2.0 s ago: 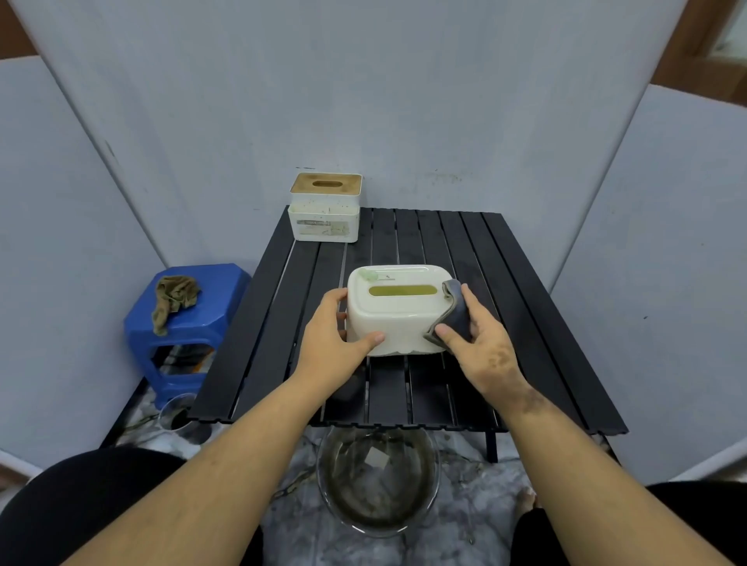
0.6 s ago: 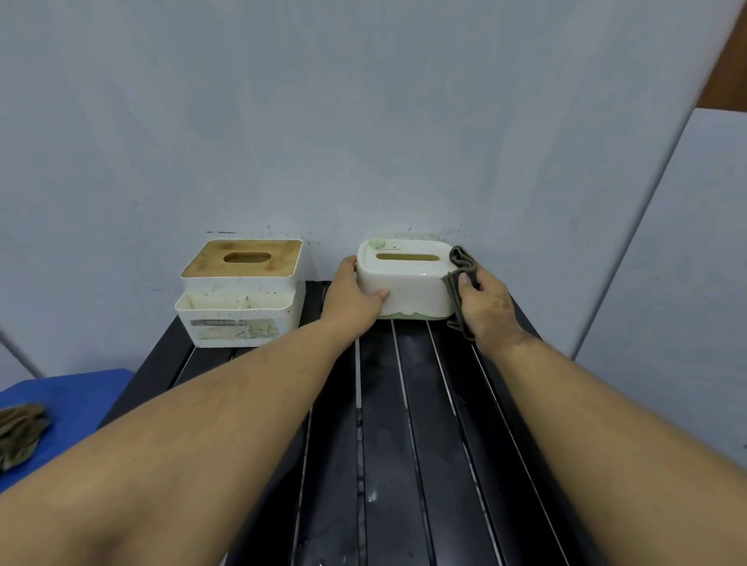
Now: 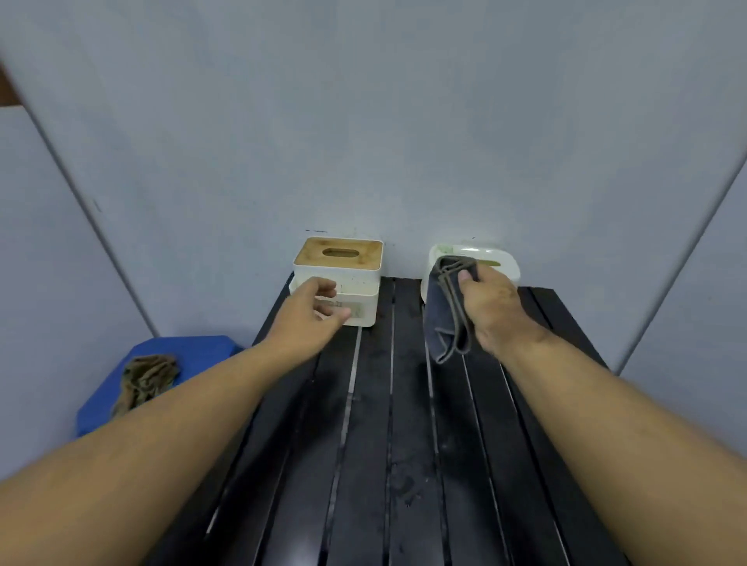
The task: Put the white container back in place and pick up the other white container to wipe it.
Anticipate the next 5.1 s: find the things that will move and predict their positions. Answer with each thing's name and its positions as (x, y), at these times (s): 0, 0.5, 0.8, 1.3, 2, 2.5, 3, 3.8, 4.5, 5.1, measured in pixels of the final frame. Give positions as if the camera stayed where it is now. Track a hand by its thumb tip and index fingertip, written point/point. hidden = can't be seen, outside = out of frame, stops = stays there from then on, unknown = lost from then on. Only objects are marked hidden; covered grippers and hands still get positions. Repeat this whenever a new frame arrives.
white tissue box with wooden lid: (337, 280) (335, 280) (335, 280) (350, 291) (450, 518) (446, 545) (444, 538) (433, 543) (442, 555) (447, 550)
blue-gray cloth: (447, 308) (377, 269) (375, 278) (405, 290) (574, 565) outside outside (474, 501) (431, 495) (420, 460)
left hand: (348, 308)/(335, 283) (314, 287)/(301, 261) (313, 298)/(301, 262) (326, 315)/(311, 270) outside/(381, 466) outside/(359, 520) outside/(365, 524) outside/(366, 521) outside outside
right hand: (463, 271)/(448, 274) (373, 279)/(372, 257) (358, 299)/(371, 264) (384, 318)/(402, 264) outside/(566, 488) (605, 565)/(554, 533) outside/(526, 501) (459, 541)/(432, 465) (410, 518)/(386, 453) (404, 478)/(381, 424)

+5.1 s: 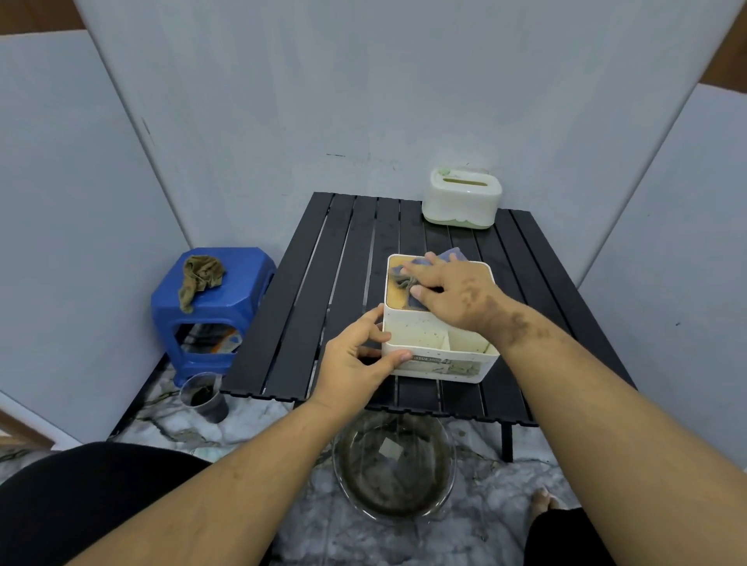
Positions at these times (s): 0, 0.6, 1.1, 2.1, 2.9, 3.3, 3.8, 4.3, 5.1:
blue-gray cloth: (425, 278) (413, 287) (425, 270) (444, 266) (453, 266) (493, 301) (467, 290) (440, 287) (444, 259)
left hand: (408, 353)/(397, 343) (409, 352)/(389, 347) (408, 349)/(387, 342) (412, 346)/(390, 343) (413, 344)/(388, 343) (412, 345)/(393, 341) (416, 347)/(399, 332) (417, 345)/(410, 329) (414, 343)/(396, 332)
right hand: (415, 285)/(400, 261) (413, 301)/(390, 282) (430, 269)/(421, 245) (420, 286)/(407, 266) (458, 266)/(451, 245) (496, 297)/(480, 269) (444, 312)/(428, 284) (407, 303)/(393, 281) (426, 268)/(421, 247)

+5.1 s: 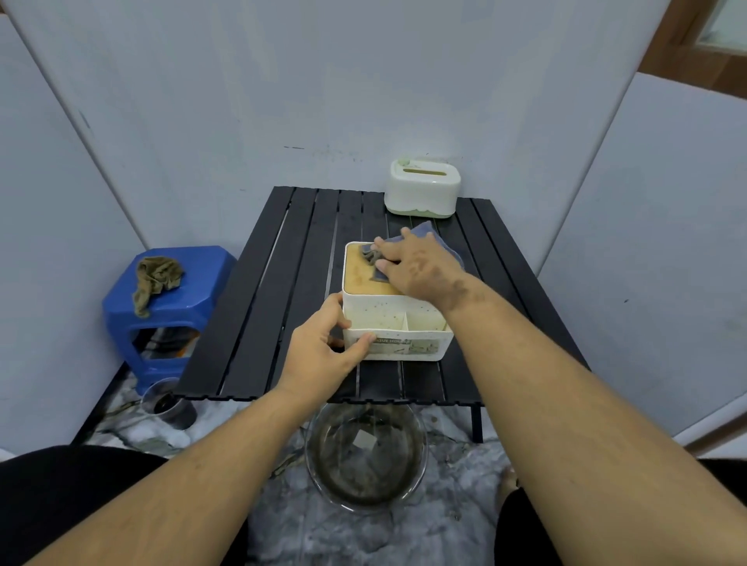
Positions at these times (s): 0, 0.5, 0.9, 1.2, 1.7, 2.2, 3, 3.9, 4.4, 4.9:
white tissue box with wooden lid: (397, 302) (403, 306) (402, 307) (404, 304) (397, 305) (401, 302) (398, 304) (401, 264) (422, 246) (404, 267)
blue-gray cloth: (400, 249) (440, 271) (453, 308) (438, 265) (388, 249) (409, 273) (409, 280) (468, 275) (474, 268) (459, 293)
left hand: (372, 333)/(354, 324) (375, 337)/(367, 307) (376, 337)/(369, 298) (374, 335)/(366, 296) (375, 333)/(362, 317) (374, 333)/(355, 322) (374, 333)/(360, 318) (376, 233)/(364, 223) (400, 211)/(391, 191) (399, 206)/(401, 201)
right hand: (382, 259)/(377, 238) (444, 264)/(439, 258) (455, 288)/(445, 271) (442, 256)/(439, 247) (365, 261)/(358, 243) (409, 297)/(381, 279) (404, 299)/(386, 272) (469, 259)/(452, 245) (476, 248)/(461, 237) (460, 255)/(448, 249)

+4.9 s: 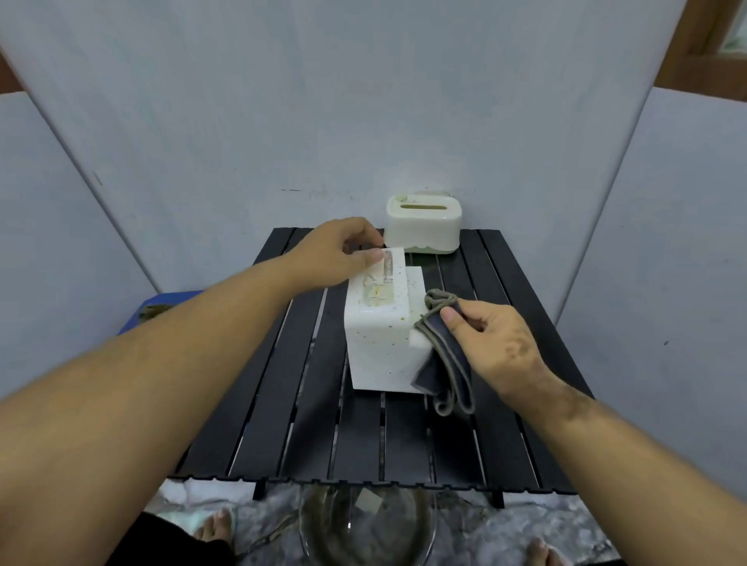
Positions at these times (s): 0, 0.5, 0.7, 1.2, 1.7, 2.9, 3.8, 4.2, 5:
blue-gray cloth: (445, 352) (425, 318) (427, 325) (426, 339) (427, 346) (424, 330) (425, 324) (422, 308) (445, 328)
left hand: (378, 254)/(381, 248) (369, 328)/(366, 292) (368, 326)/(365, 293) (368, 323)/(365, 294) (365, 324)/(363, 296) (362, 328)/(363, 300) stops
right hand: (445, 309)/(432, 301) (429, 319)/(415, 290) (421, 345)/(403, 310) (438, 326)/(408, 297) (407, 317)/(403, 301) (429, 325)/(419, 292) (398, 322)/(385, 308) (398, 322)/(384, 311) (443, 309)/(427, 288)

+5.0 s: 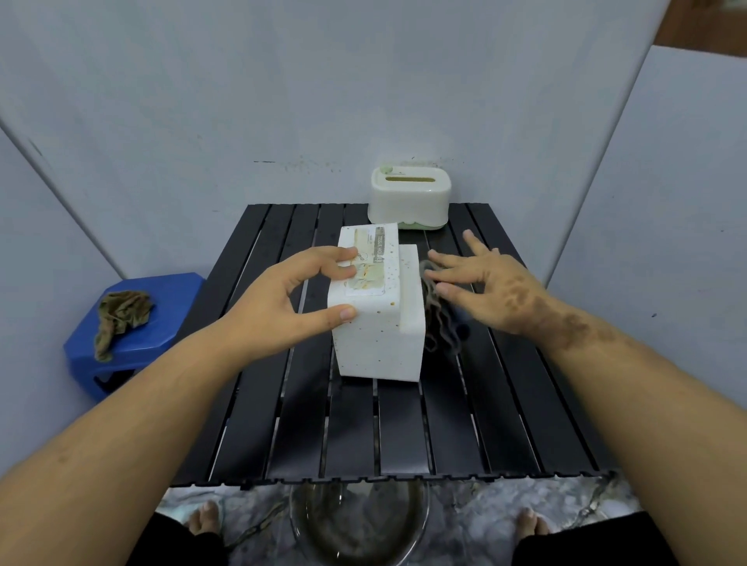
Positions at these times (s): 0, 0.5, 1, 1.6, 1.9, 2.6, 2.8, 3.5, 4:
blue-gray cloth: (441, 309) (442, 317) (432, 308) (420, 270) (420, 267) (414, 250) (424, 273) (410, 248) (418, 257)
right hand: (438, 289)/(421, 266) (453, 293)/(453, 277) (415, 305)/(419, 315) (430, 252)/(414, 259) (414, 269)/(409, 254) (383, 257)/(384, 243) (400, 265)/(400, 247) (375, 271)/(369, 252) (390, 267)/(382, 251)

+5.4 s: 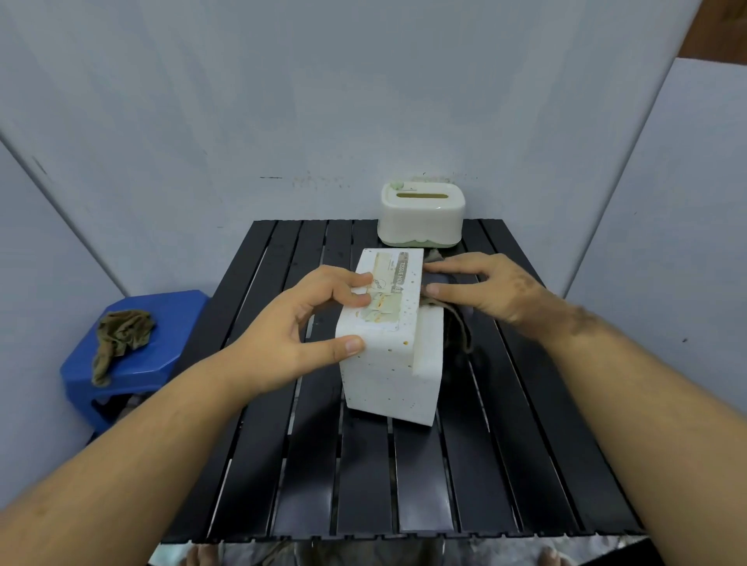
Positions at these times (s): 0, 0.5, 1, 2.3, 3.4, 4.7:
blue-gray cloth: (445, 306) (436, 281) (443, 268) (472, 293) (416, 303) (426, 255)
left hand: (361, 340)/(365, 308) (363, 341)/(367, 308) (366, 341)/(368, 308) (367, 344)/(370, 310) (368, 338)/(370, 308) (358, 336)/(350, 282)
right hand: (428, 292)/(416, 268) (402, 297)/(394, 278) (423, 284)/(409, 269) (477, 273)/(461, 262) (397, 297)/(390, 292) (424, 247)/(422, 267)

